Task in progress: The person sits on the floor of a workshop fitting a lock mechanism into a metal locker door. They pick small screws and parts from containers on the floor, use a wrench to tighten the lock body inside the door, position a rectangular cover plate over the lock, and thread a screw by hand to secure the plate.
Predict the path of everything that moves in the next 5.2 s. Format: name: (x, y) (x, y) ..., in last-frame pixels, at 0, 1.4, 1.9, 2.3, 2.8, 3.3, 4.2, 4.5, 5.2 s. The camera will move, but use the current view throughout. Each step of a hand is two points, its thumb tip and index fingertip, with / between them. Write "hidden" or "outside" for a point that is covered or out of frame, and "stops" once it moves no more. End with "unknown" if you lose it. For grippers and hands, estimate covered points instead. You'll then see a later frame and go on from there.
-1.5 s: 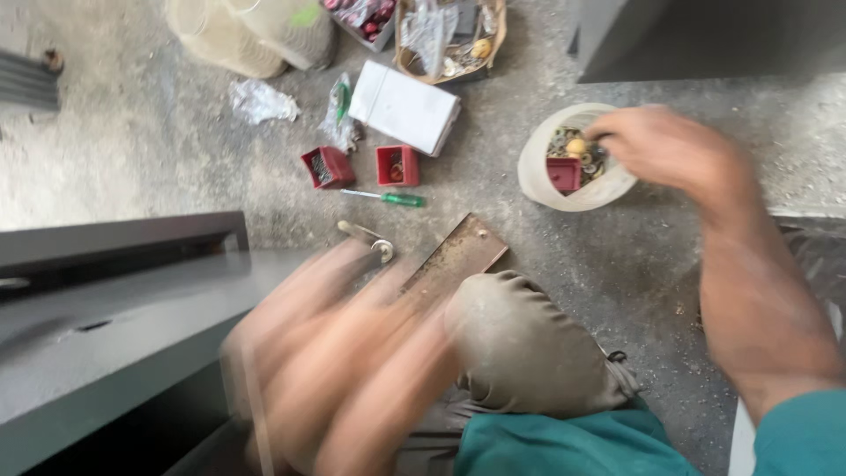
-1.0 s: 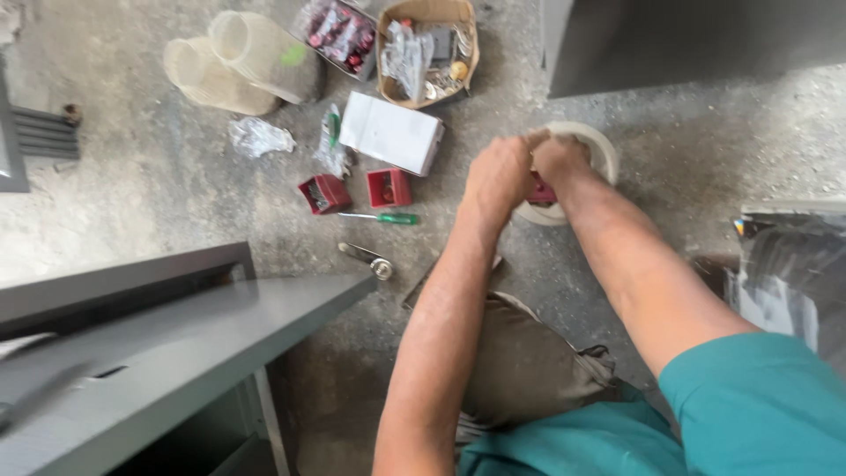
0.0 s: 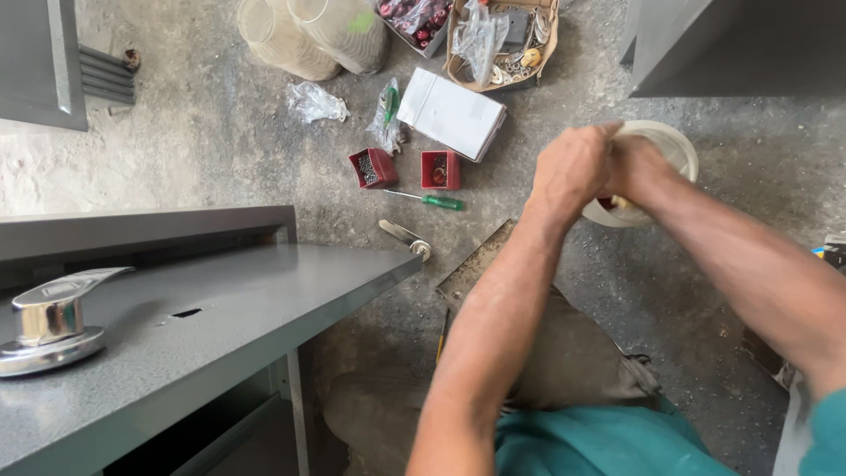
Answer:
ribbed clear plastic jar with green item inside: (341, 29) (341, 29) (341, 29) (341, 29) (341, 29) (360, 62) (635, 293) (625, 292) (642, 285)
brass washer: hidden (590, 170) (593, 152) hidden hidden hidden hidden hidden hidden
left hand: (596, 153)/(620, 119) (585, 175)/(600, 159) (587, 159)/(598, 142) (590, 137)/(605, 115) (450, 152)/(442, 137) (448, 216)/(457, 210) (554, 319)/(563, 294) (607, 312)/(613, 287) (637, 321)/(654, 303)
right hand: (587, 178)/(598, 177) (579, 179)/(582, 173) (584, 192)/(588, 188) (595, 145)/(596, 134) (371, 69)/(360, 45) (359, 89)/(359, 89) (604, 342)/(609, 335) (595, 371)/(589, 360) (627, 276)/(640, 258)

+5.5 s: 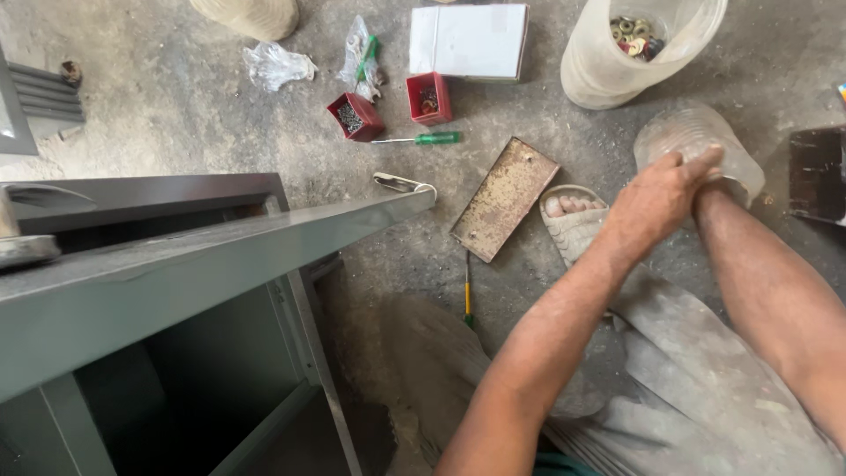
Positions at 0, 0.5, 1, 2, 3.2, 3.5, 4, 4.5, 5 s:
grey metal locker door: (172, 278) (172, 278) (172, 278) (172, 278) (172, 278) (172, 278) (82, 295) outside outside
ribbed clear plastic jar with green item inside: (697, 149) (690, 156) (694, 176) (706, 133) (677, 128) stops
brass washer: hidden hidden hidden hidden (747, 116) (750, 114) (555, 173) (231, 272) (109, 183)
left hand: (708, 180)/(721, 152) (689, 189)/(703, 158) (689, 206)/(701, 172) (706, 143)/(703, 122) (738, 124)/(738, 101) (745, 113)/(743, 101) (609, 195)/(609, 190) (259, 270)/(207, 264) (148, 187)/(82, 178)
right hand: (672, 139)/(687, 126) (656, 162)/(663, 154) (645, 183)/(649, 179) (686, 186)/(687, 182) (772, 109)/(768, 107) (769, 127)/(773, 102) unknown

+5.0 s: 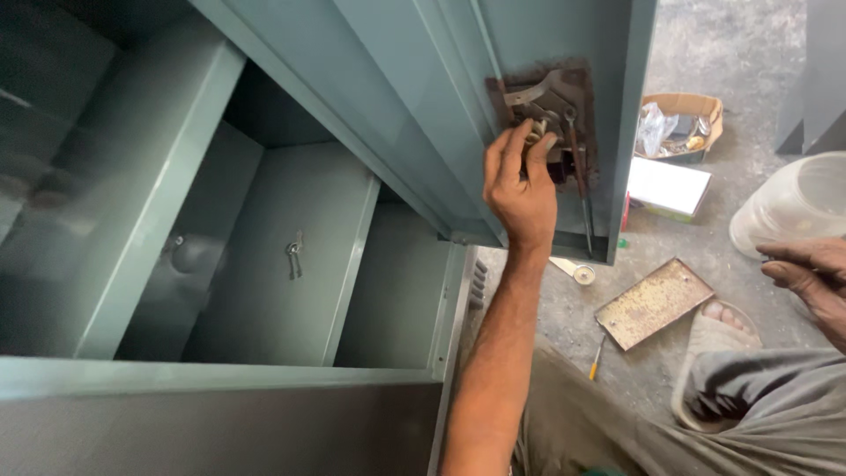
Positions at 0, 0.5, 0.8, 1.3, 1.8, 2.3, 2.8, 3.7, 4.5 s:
grey metal locker door: (482, 106) (482, 106) (482, 106) (482, 106) (482, 106) (482, 106) (482, 106) (480, 121) (482, 129)
brass washer: (537, 130) (555, 127) (546, 126) (556, 117) (560, 114) stops
left hand: (547, 139)/(531, 122) (555, 139)/(549, 113) (553, 135)/(531, 112) (546, 137)/(540, 106) (548, 135)/(534, 112) (557, 136)/(548, 122) (570, 123)/(556, 113) stops
right hand: (768, 266)/(765, 251) (793, 261)/(784, 250) (703, 252)/(708, 230) (574, 143)/(568, 140) (560, 120)/(563, 119) (574, 121)/(575, 112) (655, 102)/(683, 48) (622, 111)/(656, 40) (622, 107)/(648, 43)

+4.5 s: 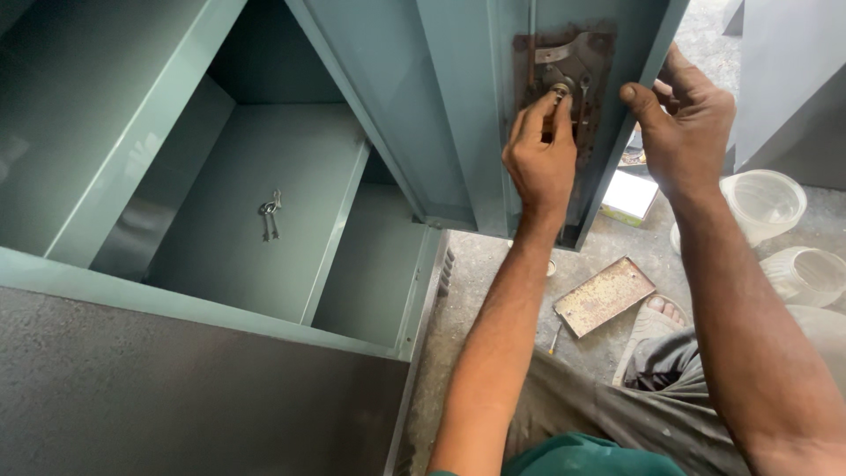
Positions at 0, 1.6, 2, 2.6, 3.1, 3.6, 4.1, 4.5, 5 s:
grey metal locker door: (496, 93) (524, 140) (478, 118) (419, 179) (456, 174) (496, 138) (496, 138) (496, 1) (510, 46)
chrome lever door handle: hidden hidden (475, 143) (458, 155) (458, 155) (458, 155) (458, 155) hidden hidden
left hand: (565, 102)/(556, 90) (537, 125)/(528, 115) (497, 171)/(495, 162) (422, 244)/(386, 232) (392, 262)/(364, 253) (399, 259)/(381, 251) (431, 195)/(425, 188) (540, 111)/(536, 106) (565, 91)/(562, 83)

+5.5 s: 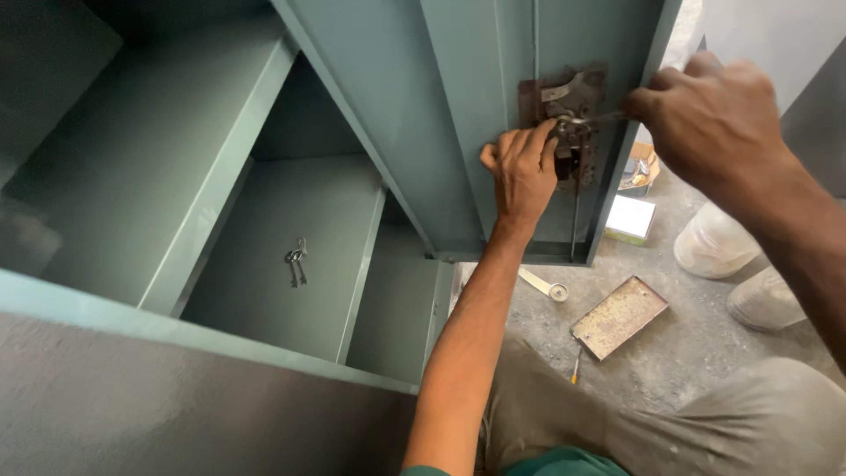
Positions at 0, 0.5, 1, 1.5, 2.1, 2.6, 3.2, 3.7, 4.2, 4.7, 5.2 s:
steel open-end wrench: (601, 120) (597, 124) (593, 126) (545, 141) (600, 116) (583, 99) (603, 135) (572, 171) (590, 99) (573, 109) (555, 154)
left hand: (553, 140)/(550, 120) (538, 122)/(538, 102) (542, 115)/(545, 99) (561, 60)/(543, 40) (542, 95)/(538, 95) (552, 91)/(559, 83) (556, 87)/(556, 88) (551, 85)/(555, 85) (546, 88)/(559, 85) (546, 90)/(557, 85) (543, 96)/(560, 90)
right hand: (642, 106)/(625, 105) (617, 104)/(634, 98) (630, 137)/(650, 144) (511, 170)/(495, 154) (633, 105)/(625, 104) (624, 102)/(616, 96) (623, 142)/(634, 147) (569, 175)/(568, 183) (628, 81)/(620, 76) (619, 91)/(625, 87) (546, 164)/(530, 165)

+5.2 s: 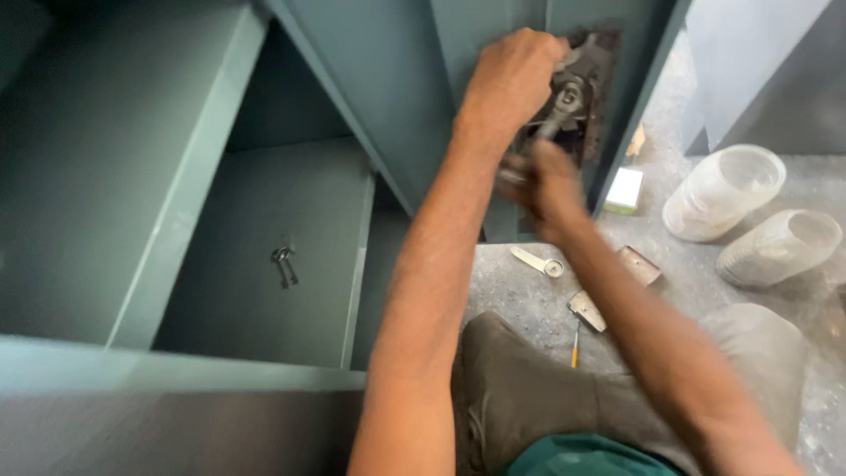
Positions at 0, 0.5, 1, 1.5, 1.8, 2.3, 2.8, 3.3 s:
steel open-end wrench: (553, 124) (619, 105) (572, 77) (575, 79) (577, 96) (579, 122) (581, 145) (592, 73)
left hand: (539, 63)/(557, 55) (546, 62)/(553, 62) (551, 55)/(557, 51) (544, 57)/(559, 47) (549, 54)/(553, 51) (554, 50)/(558, 50) (543, 57)/(555, 52) (558, 45)/(559, 43)
right hand: (544, 136)/(526, 139) (654, 116)/(661, 115) (628, 52)/(632, 52) (624, 47)/(636, 48) (629, 47)/(639, 52) (586, 115)/(575, 123) (604, 148)/(594, 146) (636, 47)/(632, 54)

